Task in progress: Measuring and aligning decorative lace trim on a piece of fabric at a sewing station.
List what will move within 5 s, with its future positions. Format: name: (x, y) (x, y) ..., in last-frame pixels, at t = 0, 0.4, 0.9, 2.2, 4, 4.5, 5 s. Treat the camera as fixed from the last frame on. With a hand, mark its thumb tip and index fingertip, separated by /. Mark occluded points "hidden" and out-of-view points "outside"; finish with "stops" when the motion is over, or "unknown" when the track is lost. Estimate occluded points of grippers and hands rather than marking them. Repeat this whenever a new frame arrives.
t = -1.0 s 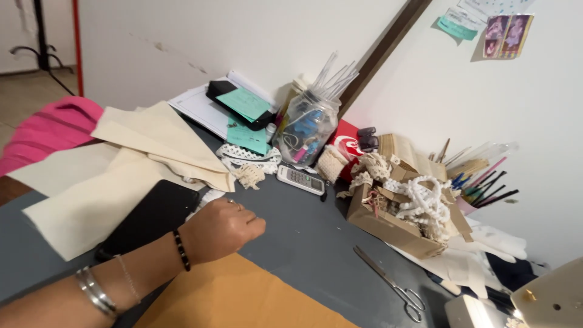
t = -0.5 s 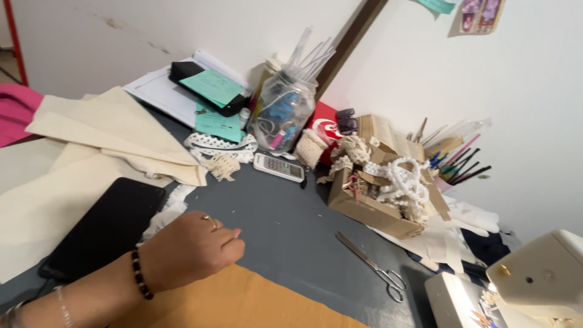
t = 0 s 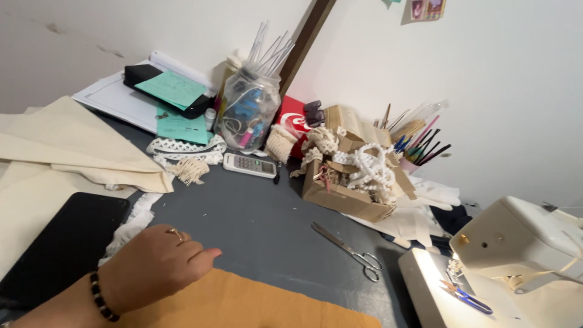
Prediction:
cardboard box of lace trims: (351, 180) (351, 180) (351, 180) (346, 180) (316, 173) (322, 175) (322, 175)
left hand: (210, 253)/(187, 270) (213, 254)/(190, 268) (211, 267)/(181, 281) (182, 261)/(187, 288) (201, 297)/(209, 274) (202, 295)/(176, 285) (204, 302)/(201, 293)
right hand: (364, 315)/(329, 298) (367, 193)/(336, 166) (359, 162)/(352, 151) (339, 221)/(342, 189) (305, 198)/(307, 195) (390, 205)/(394, 174) (397, 187)/(394, 184)

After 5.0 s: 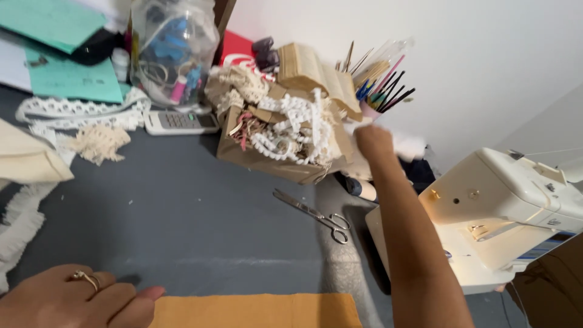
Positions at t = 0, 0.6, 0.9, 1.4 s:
white fabric pieces: (399, 146) (389, 140) (388, 146) (402, 124)
left hand: (147, 321)/(142, 311) outside/(176, 307) outside/(171, 307) outside/(172, 306)
right hand: (364, 140)/(361, 137) (355, 156)/(356, 146) (338, 125)/(356, 113) (379, 141)/(373, 142)

